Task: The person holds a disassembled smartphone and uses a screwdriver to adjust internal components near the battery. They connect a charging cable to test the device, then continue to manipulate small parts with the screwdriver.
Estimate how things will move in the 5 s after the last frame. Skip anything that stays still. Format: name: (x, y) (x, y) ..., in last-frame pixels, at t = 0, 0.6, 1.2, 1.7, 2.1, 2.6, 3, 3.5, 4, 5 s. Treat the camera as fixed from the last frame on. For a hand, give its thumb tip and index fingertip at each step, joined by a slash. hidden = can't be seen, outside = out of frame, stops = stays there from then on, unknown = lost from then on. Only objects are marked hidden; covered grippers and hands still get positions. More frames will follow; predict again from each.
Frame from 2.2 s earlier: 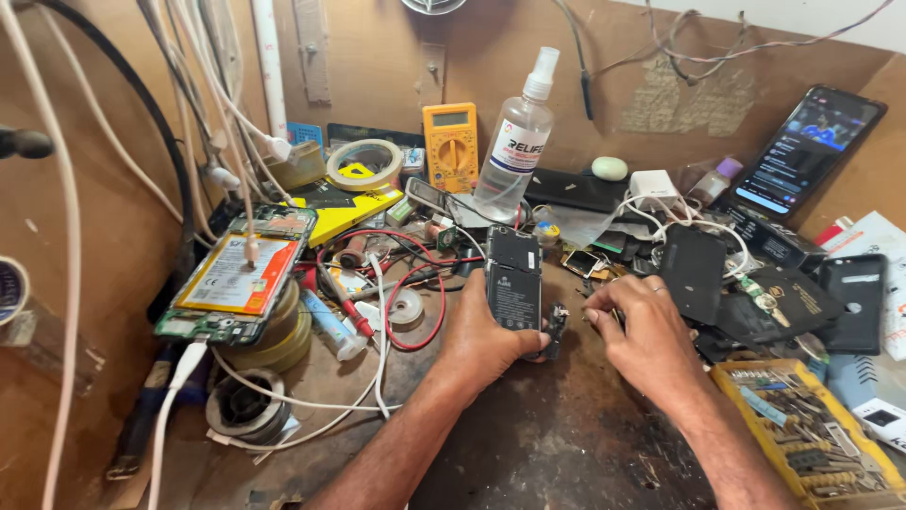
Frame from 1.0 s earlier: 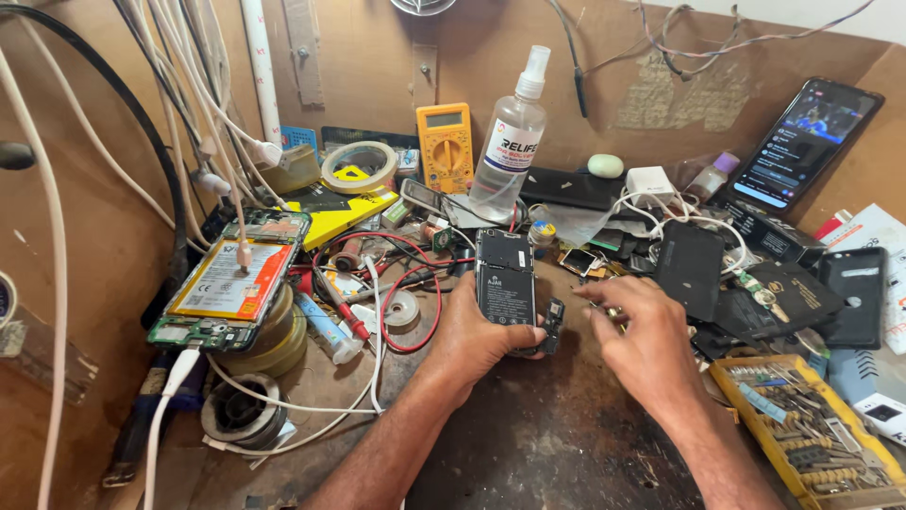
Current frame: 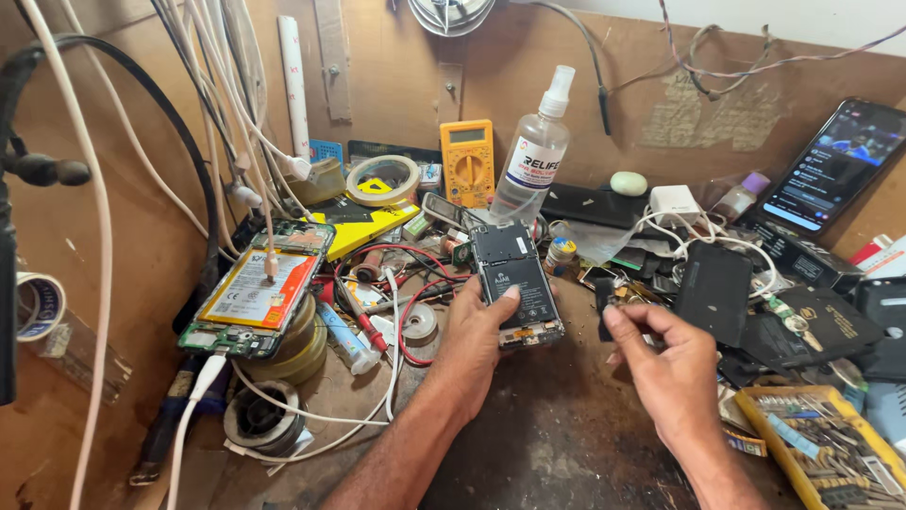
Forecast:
disassembled black smartphone: (515, 283) (511, 293) (498, 285) (505, 294) (508, 290) (550, 326) (530, 358) (526, 374) (518, 385) (516, 394)
small black phone speaker cover: (604, 306) (590, 320) (602, 326) (597, 341) (607, 354) (620, 372) (620, 372) hidden hidden hidden
gold precision screwdriver: (633, 297) hidden hidden hidden hidden (666, 390) stops
left hand: (515, 288)/(524, 273) (519, 302)/(511, 288) (518, 294)/(503, 279) (522, 296)/(511, 286) (522, 295)/(509, 279) (494, 252)/(527, 282) (533, 318)/(542, 308) (534, 324)/(544, 321) (533, 321)/(538, 323) (537, 323)/(539, 327)
right hand: (613, 316)/(611, 315) (597, 334)/(607, 329) (625, 329)/(605, 325) (603, 344)/(622, 356) (582, 336)/(576, 336) (623, 311)/(610, 311) (591, 311)/(577, 316) (569, 311)/(566, 315) (556, 319)/(552, 323) (550, 321)/(554, 333)

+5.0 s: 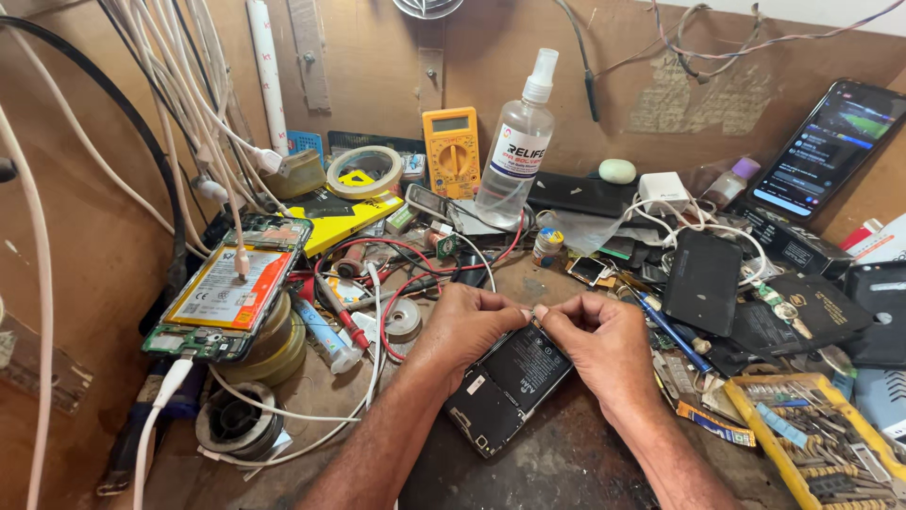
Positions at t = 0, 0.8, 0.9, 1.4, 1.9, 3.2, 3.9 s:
right hand: (542, 312)/(547, 324) (541, 312)/(543, 326) (540, 314)/(543, 326) (540, 315)/(545, 326) (540, 316)/(544, 326) (544, 317)/(548, 329) (576, 301)/(577, 313)

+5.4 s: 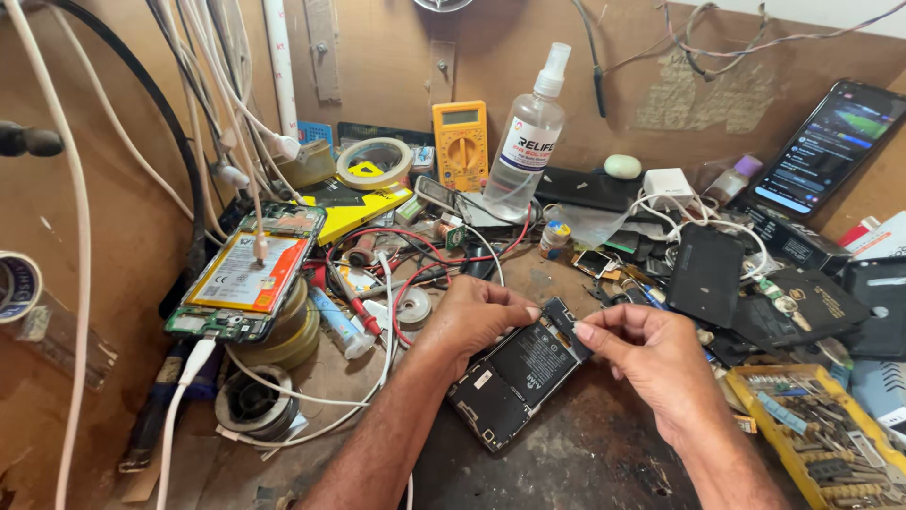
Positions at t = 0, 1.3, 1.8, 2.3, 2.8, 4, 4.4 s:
left hand: (535, 316)/(535, 317) (533, 309)/(537, 313) (543, 293)/(540, 317) (538, 300)/(536, 310) stops
right hand: (581, 333)/(581, 331) (575, 329)/(575, 331) (570, 330)/(566, 328) (568, 323)/(562, 330) (564, 329)/(563, 339) stops

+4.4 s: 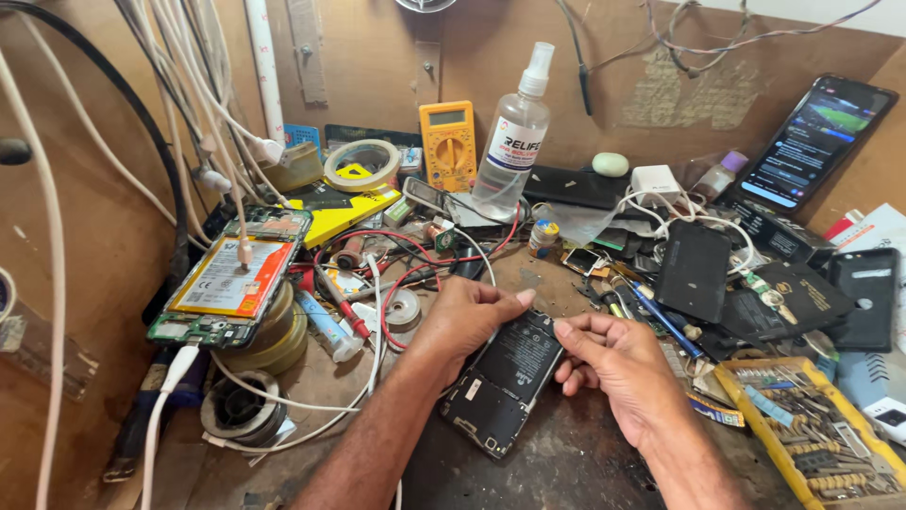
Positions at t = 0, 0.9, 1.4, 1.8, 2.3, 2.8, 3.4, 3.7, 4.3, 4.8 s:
right hand: (562, 327)/(553, 337) (564, 324)/(554, 337) (566, 323)/(557, 332) (564, 324)/(553, 332) (616, 310)/(607, 311) (601, 334)/(604, 339) (594, 356)/(614, 369) (600, 343)/(608, 350) (552, 320)/(554, 322) (547, 323)/(554, 323)

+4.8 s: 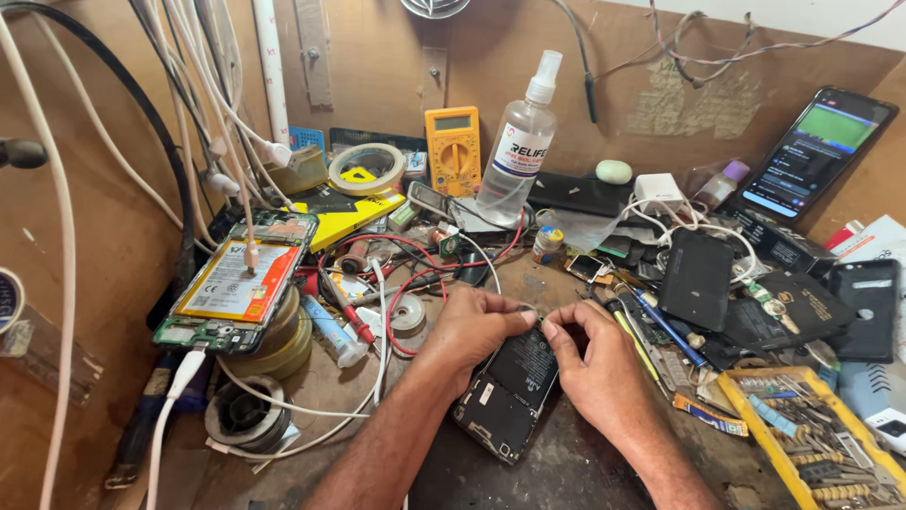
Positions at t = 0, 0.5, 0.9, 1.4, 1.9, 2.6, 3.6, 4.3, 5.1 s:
gold precision screwdriver: (638, 348) hidden hidden hidden hidden hidden (628, 325) (622, 261) (588, 283)
left hand: (530, 318)/(534, 318) (539, 327)/(541, 326) (544, 334)/(546, 336) (544, 334)/(547, 335) (545, 334)/(547, 334) (546, 331)/(545, 335) (547, 328)/(549, 329) (542, 325)/(545, 328) (537, 329)/(538, 327)
right hand: (546, 328)/(552, 329) (551, 305)/(550, 309) (547, 315)/(546, 317) (545, 316)/(544, 317) (551, 316)/(546, 312) (555, 301)/(553, 302) (639, 335)/(651, 345) (614, 266)/(609, 256) (576, 294)/(623, 234)

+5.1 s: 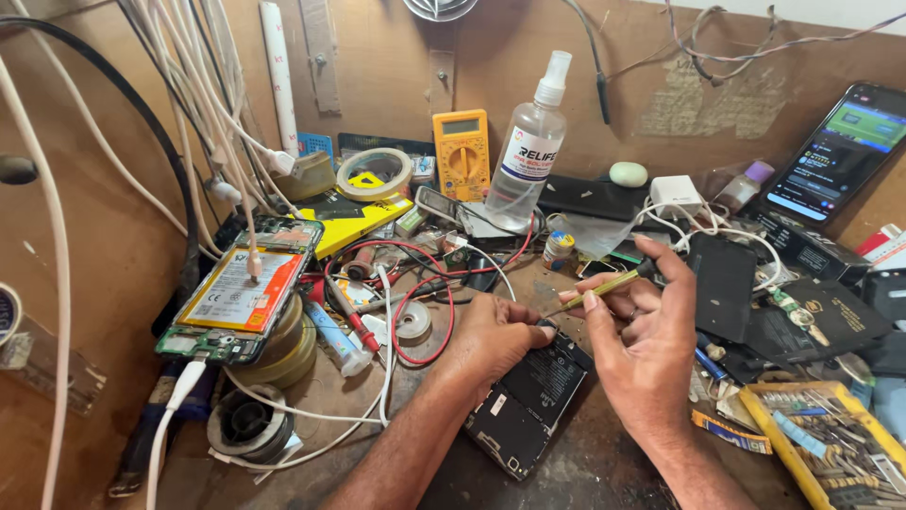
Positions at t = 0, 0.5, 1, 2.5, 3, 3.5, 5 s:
right hand: (590, 300)/(639, 239) (589, 303)/(635, 244) (586, 302)/(632, 245) (571, 281)/(604, 266) (567, 278)/(598, 258) (572, 280)/(592, 259) (573, 278)/(607, 261)

